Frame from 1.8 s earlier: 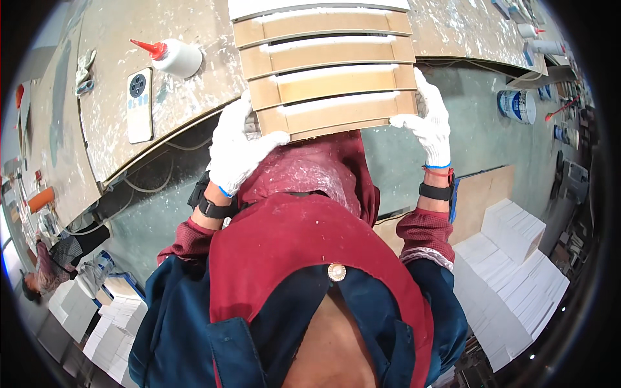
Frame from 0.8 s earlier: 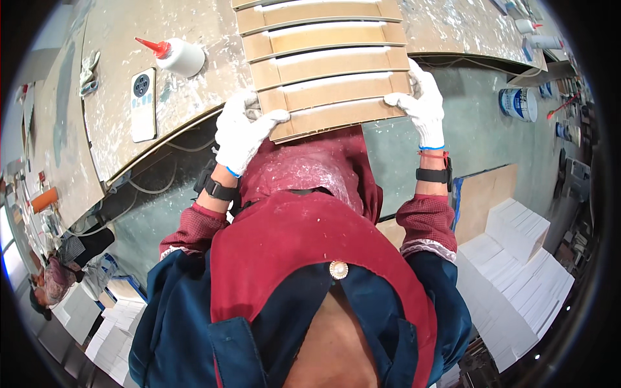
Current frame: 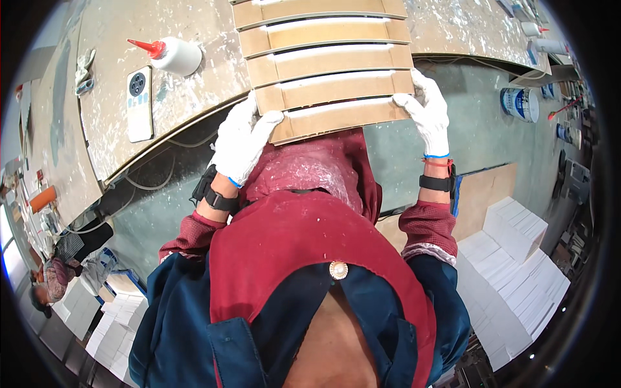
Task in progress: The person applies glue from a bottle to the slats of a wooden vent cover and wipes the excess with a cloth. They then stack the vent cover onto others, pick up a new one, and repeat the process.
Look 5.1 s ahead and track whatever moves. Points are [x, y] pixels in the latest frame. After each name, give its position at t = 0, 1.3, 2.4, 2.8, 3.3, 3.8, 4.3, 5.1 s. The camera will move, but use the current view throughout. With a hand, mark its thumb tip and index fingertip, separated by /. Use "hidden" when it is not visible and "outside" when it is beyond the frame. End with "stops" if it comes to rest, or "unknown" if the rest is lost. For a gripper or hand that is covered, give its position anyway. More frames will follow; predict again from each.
stack of wooden vent cover frames: [323, 44] [323, 43] outside outside outside stops
white glue bottle with red nozzle: [177, 56] [177, 56] [177, 56] [177, 56] [177, 56] [177, 56] [235, 86] [518, 224]
white glove used as wiping cloth: [84, 71] [84, 71] [84, 71] [84, 71] [84, 71] [84, 71] [84, 71] [96, 50]
left hand: [280, 117]/[262, 98] [287, 136]/[259, 92] [280, 100]/[288, 101] [364, 158]/[361, 161] [322, 145]/[325, 140] [164, 118]/[164, 107] [131, 93]/[118, 89] [87, 52]/[98, 41]
right hand: [395, 99]/[408, 71] [386, 118]/[404, 74] [395, 67]/[408, 66] [443, 90]/[442, 80] [463, 100]/[473, 87] [172, 73]/[207, 14] [228, 118]/[243, 60] [516, 226]/[523, 212]

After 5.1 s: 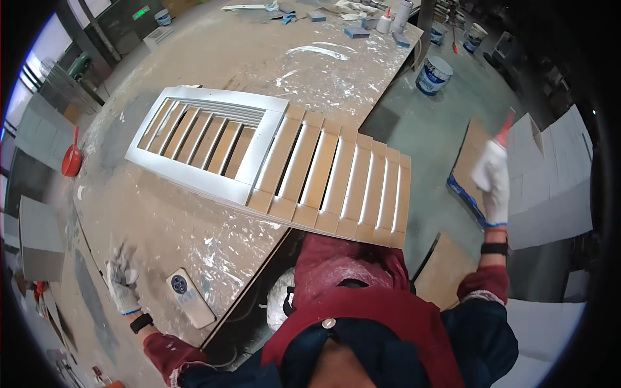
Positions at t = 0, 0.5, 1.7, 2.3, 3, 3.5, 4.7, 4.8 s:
white glue bottle with red nozzle: [490, 163] [345, 230] [377, 140] [320, 76] [295, 82] [291, 86] [317, 89] [318, 90]
white glove used as wiping cloth: [124, 264] [320, 183] [391, 186] [360, 97] [335, 97] [332, 103] [355, 120] [357, 120]
left hand: [117, 266]/[120, 256] [303, 215]/[294, 176] [360, 142]/[352, 130] [337, 115]/[313, 94] [297, 97]/[305, 91] [289, 97]/[299, 94] [315, 97]/[310, 98] [315, 97]/[311, 99]
right hand: [490, 165]/[487, 151] [352, 257]/[327, 209] [394, 154]/[393, 101] [325, 92]/[319, 46] [305, 96]/[298, 50] [303, 98]/[291, 56] [342, 101]/[318, 64] [342, 102]/[318, 65]

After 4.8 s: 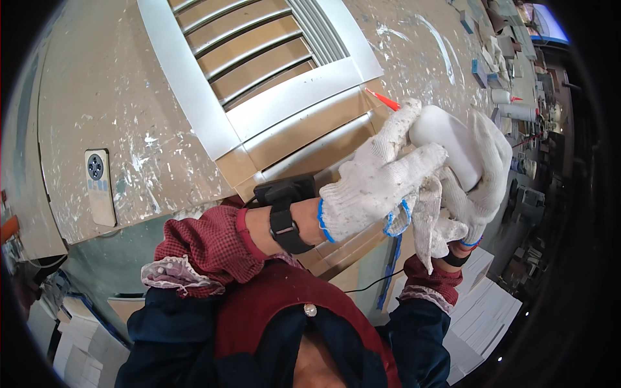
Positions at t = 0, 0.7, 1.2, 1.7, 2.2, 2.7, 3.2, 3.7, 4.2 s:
white glue bottle with red nozzle: [443, 141] [441, 154] [438, 168] [435, 176] [433, 188] [430, 195] [429, 213] [423, 209] [424, 214]
white glove used as wiping cloth: [430, 221] [427, 231] [421, 239] [417, 245] [412, 254] [408, 258] [404, 271] [399, 265] [399, 268]
left hand: [434, 150]/[414, 115] [434, 167]/[414, 127] [429, 187]/[412, 141] [421, 197]/[408, 151] [417, 211]/[408, 165] [414, 214]/[407, 167] [421, 236]/[409, 186] [416, 230]/[402, 182] [414, 233]/[406, 190]
right hand: [435, 166]/[476, 121] [436, 176]/[468, 133] [431, 192]/[467, 156] [430, 200]/[461, 164] [430, 211]/[455, 180] [426, 217]/[452, 188] [422, 235]/[449, 213] [419, 227]/[444, 208] [420, 235]/[442, 214]

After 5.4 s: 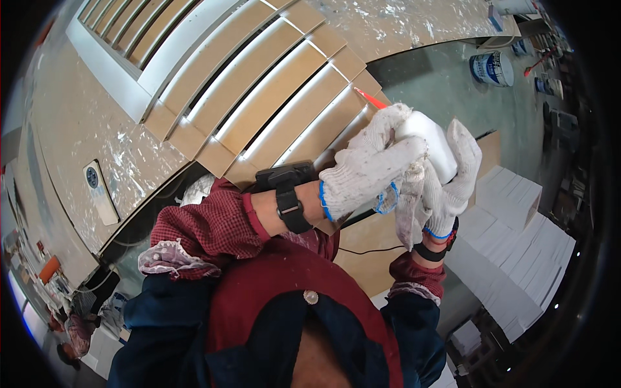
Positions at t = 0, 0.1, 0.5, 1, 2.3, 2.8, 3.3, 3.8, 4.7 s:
white glue bottle with red nozzle: [425, 141] [424, 140] [421, 135] [432, 151] [436, 165] [439, 182] [436, 173] [444, 192] [444, 195]
white glove used as wiping cloth: [409, 204] [409, 204] [408, 200] [411, 216] [411, 225] [411, 239] [411, 229] [414, 244] [413, 242]
left hand: [415, 148]/[411, 120] [414, 148]/[410, 120] [412, 144]/[406, 113] [420, 161]/[414, 129] [425, 176]/[413, 140] [429, 195]/[416, 157] [427, 187]/[412, 150] [435, 208]/[422, 166] [433, 209]/[420, 171]
right hand: [420, 160]/[454, 129] [420, 158]/[453, 127] [417, 155]/[450, 122] [425, 171]/[456, 138] [426, 180]/[457, 153] [431, 192]/[463, 172] [427, 184]/[459, 164] [438, 200]/[464, 182] [435, 203]/[462, 188]

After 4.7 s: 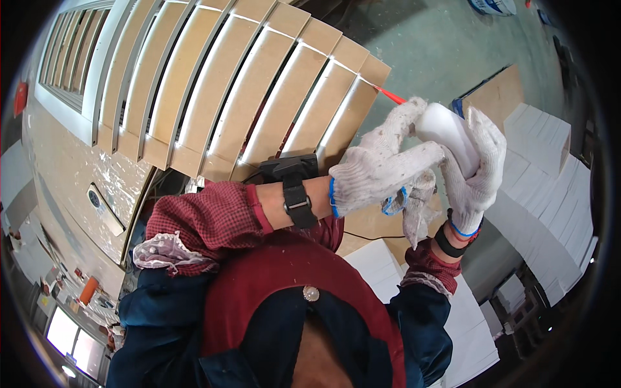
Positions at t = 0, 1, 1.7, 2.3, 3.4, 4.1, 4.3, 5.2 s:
white glue bottle with red nozzle: [447, 133] [392, 197] [444, 167] [445, 137] [425, 102] [426, 101] [446, 124] [262, 198]
white glove used as wiping cloth: [416, 204] [348, 208] [373, 221] [411, 195] [392, 178] [389, 178] [379, 193] [183, 217]
left hand: [434, 155]/[412, 108] [361, 162]/[359, 125] [409, 172]/[406, 161] [429, 126]/[429, 131] [401, 98]/[406, 95] [400, 97]/[407, 98] [383, 125]/[388, 120] [125, 183]/[128, 141]
right hand: [440, 147]/[470, 119] [399, 211]/[415, 175] [450, 182]/[474, 159] [433, 149]/[471, 122] [418, 117]/[454, 83] [419, 118]/[453, 76] [444, 138]/[478, 108] [261, 230]/[281, 162]

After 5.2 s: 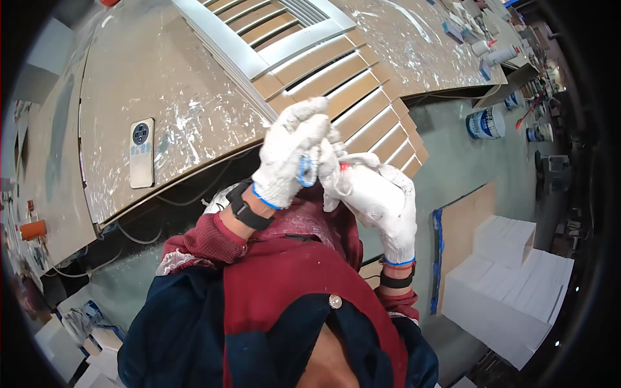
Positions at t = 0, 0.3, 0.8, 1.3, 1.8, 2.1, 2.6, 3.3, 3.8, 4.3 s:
white glue bottle with red nozzle: [371, 190] [383, 180] [338, 76] [333, 65] [327, 62] [333, 69] [341, 85] [355, 104] [352, 111] [364, 127]
white glove used as wiping cloth: [328, 173] [242, 158] [317, 139] [322, 125] [313, 123] [313, 132] [316, 147] [328, 166] [323, 167] [329, 183]
left hand: [316, 119]/[321, 101] [206, 96]/[247, 97] [311, 105]/[306, 65] [312, 88]/[311, 61] [304, 91]/[299, 53] [311, 98]/[305, 55] [307, 78]/[328, 83] [334, 116]/[342, 99] [331, 101]/[344, 113] [340, 117]/[352, 125]
right hand: [367, 210]/[387, 173] [390, 194]/[395, 154] [332, 98]/[365, 46] [324, 83]/[350, 29] [326, 82]/[331, 23] [332, 87]/[339, 30] [337, 107]/[351, 47] [347, 130]/[362, 65] [347, 136]/[366, 77] [356, 156]/[377, 94]

